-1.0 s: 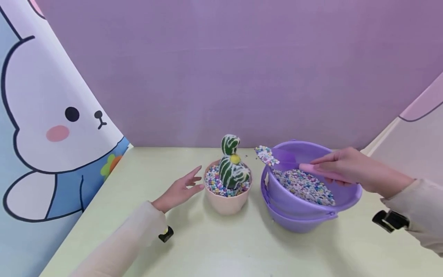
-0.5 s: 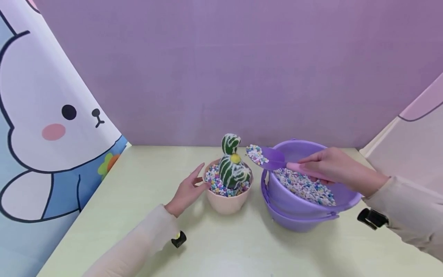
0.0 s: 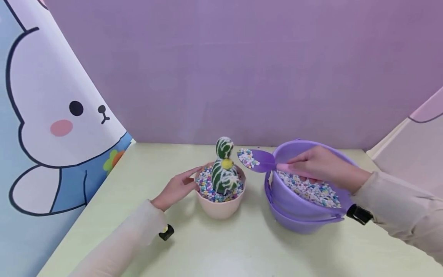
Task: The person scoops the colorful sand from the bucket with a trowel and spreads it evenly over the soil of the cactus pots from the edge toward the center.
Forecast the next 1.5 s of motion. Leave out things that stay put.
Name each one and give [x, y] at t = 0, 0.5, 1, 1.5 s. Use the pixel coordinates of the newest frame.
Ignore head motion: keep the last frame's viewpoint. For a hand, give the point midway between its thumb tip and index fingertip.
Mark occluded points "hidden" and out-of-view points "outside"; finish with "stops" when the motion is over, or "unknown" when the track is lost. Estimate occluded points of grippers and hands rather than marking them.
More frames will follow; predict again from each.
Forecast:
purple trowel with pink handle: [275, 165] [259, 177] [258, 180] hidden
pink pot with cactus: [220, 191] [210, 196] [209, 196] hidden
left hand: [199, 176] [189, 178] [190, 183] unknown
right hand: [281, 168] [261, 179] [259, 182] unknown

